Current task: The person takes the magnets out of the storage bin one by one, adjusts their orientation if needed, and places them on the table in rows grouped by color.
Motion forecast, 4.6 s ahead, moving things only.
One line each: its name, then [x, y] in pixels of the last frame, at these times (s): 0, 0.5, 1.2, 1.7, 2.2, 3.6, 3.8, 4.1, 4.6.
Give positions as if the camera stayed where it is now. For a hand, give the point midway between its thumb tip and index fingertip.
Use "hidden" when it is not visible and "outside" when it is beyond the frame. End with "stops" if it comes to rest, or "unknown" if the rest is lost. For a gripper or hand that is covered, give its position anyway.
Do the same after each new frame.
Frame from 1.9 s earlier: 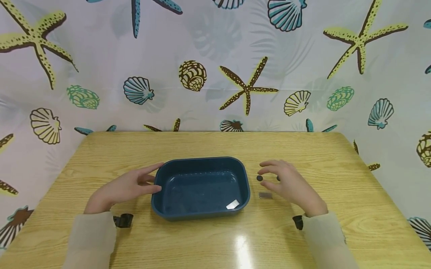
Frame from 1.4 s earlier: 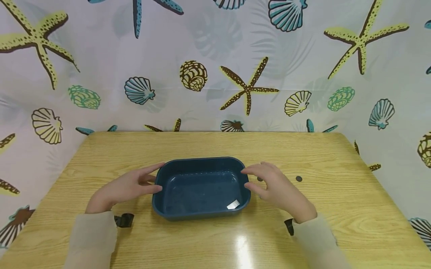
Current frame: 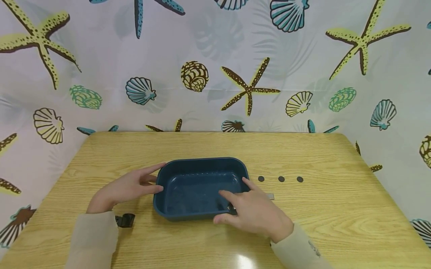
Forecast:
silver rectangular magnet: [232, 206] hidden hidden [222, 194] [222, 194] stops
right hand: [205, 198] [202, 198] [201, 196] [205, 188] [209, 192] [215, 193] [215, 194] [215, 195] [212, 192]

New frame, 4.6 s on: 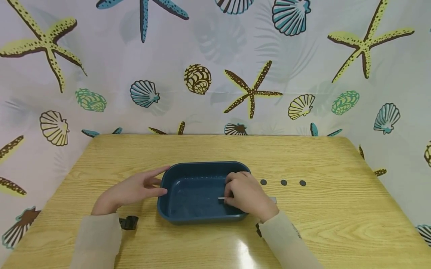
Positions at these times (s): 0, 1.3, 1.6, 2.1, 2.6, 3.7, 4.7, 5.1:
silver rectangular magnet: [223, 200] [243, 181] [255, 179] [281, 178] [298, 181] [305, 196] [303, 202] [303, 200]
right hand: [214, 194] [232, 180] [242, 177] [266, 176] [280, 178] [285, 192] [286, 197] [284, 195]

